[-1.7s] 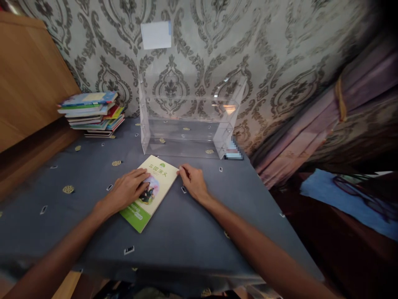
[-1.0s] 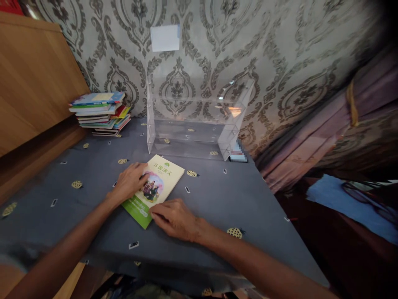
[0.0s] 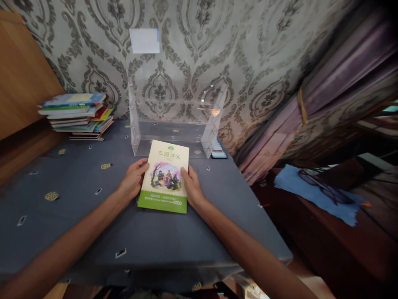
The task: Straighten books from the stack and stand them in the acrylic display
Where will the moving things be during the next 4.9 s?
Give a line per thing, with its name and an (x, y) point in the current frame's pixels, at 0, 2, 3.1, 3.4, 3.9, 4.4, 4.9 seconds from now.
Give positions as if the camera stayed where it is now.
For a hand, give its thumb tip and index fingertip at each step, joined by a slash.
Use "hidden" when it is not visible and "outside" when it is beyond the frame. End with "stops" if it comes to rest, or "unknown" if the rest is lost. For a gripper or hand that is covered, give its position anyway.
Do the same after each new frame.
cream and green book: (165, 176) (169, 177) (155, 182) (148, 188) stops
left hand: (152, 163)/(152, 161) (149, 157)/(162, 162) (151, 155)/(150, 151) (155, 160)/(156, 157) (175, 188)/(171, 174) (173, 182)/(168, 182) (172, 181)/(168, 182)

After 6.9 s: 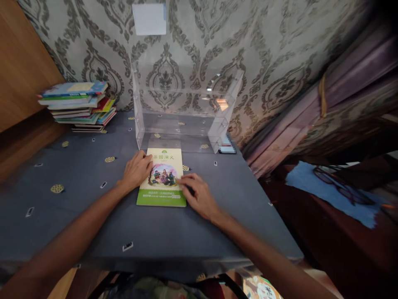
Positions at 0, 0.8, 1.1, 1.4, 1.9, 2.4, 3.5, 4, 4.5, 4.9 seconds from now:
cream and green book: (162, 176) (163, 176) (163, 176) (164, 178) (171, 177) (175, 165) (240, 22) (226, 40) (226, 45) (226, 45)
left hand: (151, 162)/(151, 163) (170, 202)/(179, 196) (153, 176)/(152, 163) (150, 166)/(146, 156) (161, 166)/(159, 155) (157, 159)/(159, 145) (219, 15)/(231, 2) (211, 35)/(215, 27) (216, 34)/(212, 47) (222, 34)/(212, 39)
right hand: (183, 186)/(174, 182) (188, 193)/(180, 189) (182, 187)/(175, 179) (183, 182)/(177, 173) (188, 173)/(183, 173) (197, 173)/(195, 175) (261, 27)/(247, 37) (244, 43)/(239, 48) (247, 53)/(241, 60) (248, 54)/(241, 61)

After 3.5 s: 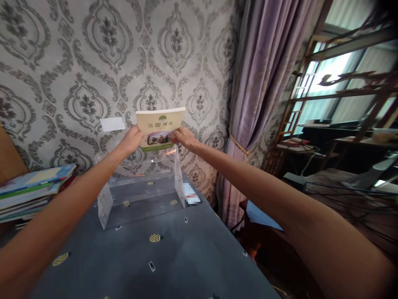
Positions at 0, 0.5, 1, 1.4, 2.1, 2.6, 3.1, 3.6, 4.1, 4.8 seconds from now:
blue fairy tale book: (39, 177) (39, 177) (39, 177) (39, 177) (39, 177) (39, 177) (39, 177) (39, 177) (35, 177) (27, 179)
left hand: (145, 133)/(151, 126) (148, 136)/(151, 130) (151, 134)/(153, 138) (154, 135)/(152, 134) (151, 133)/(151, 138) (150, 135)/(148, 139) (149, 136)/(144, 137) (106, 170)/(104, 162) (65, 181)/(56, 177) (44, 174)/(37, 176)
right hand: (172, 132)/(168, 134) (170, 135)/(169, 137) (174, 138)/(173, 141) (175, 139)/(173, 142) (175, 138)/(174, 141) (176, 140)/(175, 143) (179, 140)/(176, 143) (163, 207)/(159, 208) (138, 244)/(136, 249) (138, 244)/(137, 250)

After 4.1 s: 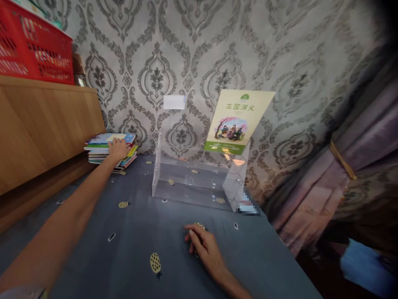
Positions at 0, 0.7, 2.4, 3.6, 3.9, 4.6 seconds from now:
blue fairy tale book: (111, 138) (106, 138) hidden (182, 248) (180, 248) (180, 245)
left hand: (130, 147)/(124, 142) (118, 137)/(114, 138) unknown
right hand: (189, 229)/(182, 230) (188, 229)/(182, 231) (187, 235)/(180, 233) (198, 234)/(193, 229) (198, 234)/(192, 229) (170, 214)/(165, 202)

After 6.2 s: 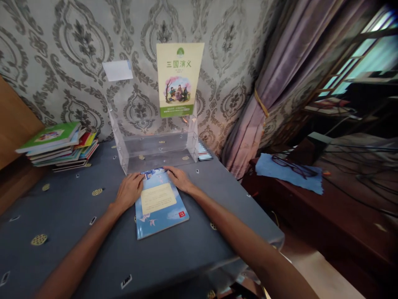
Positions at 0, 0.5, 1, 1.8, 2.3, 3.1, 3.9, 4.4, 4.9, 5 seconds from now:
left hand: (142, 180)/(146, 176) (156, 178)/(160, 172) (170, 192)/(178, 187) (178, 225)/(190, 219) (170, 236)/(180, 226) (137, 246)/(149, 237) (137, 244)/(148, 236) (136, 245)/(149, 237) (138, 242)/(151, 228) (139, 239)/(151, 222)
right hand: (168, 172)/(162, 168) (169, 167)/(164, 164) (167, 168)/(163, 165) (165, 182)/(161, 175) (177, 205)/(168, 197) (152, 220)/(136, 216) (136, 190)/(130, 187) (147, 228)/(138, 217) (166, 229)/(157, 210) (168, 229)/(161, 205)

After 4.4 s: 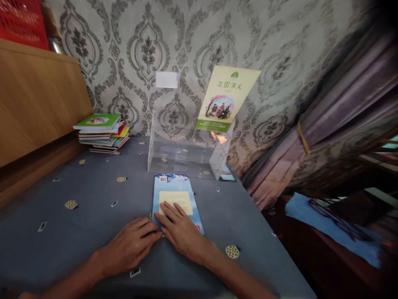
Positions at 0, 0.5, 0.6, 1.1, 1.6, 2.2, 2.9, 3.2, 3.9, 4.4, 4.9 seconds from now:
blue fairy tale book: (176, 203) (176, 203) (176, 203) (175, 205) (172, 261) (180, 222) (174, 183) (173, 190) (158, 205) (156, 200) (158, 199)
left hand: (150, 240)/(163, 238) (150, 238)/(165, 229) (151, 236)/(166, 224) (154, 239)/(168, 214) outside/(160, 277) (154, 220)/(163, 211) (149, 180)/(158, 186) unknown
right hand: (161, 228)/(154, 214) (179, 236)/(173, 214) (180, 237)/(177, 211) (182, 242)/(182, 209) outside/(184, 269) (196, 224)/(187, 211) (190, 190)/(182, 185) (189, 197)/(181, 192) (178, 214)/(174, 224) (174, 222)/(169, 226) (200, 185)/(192, 187)

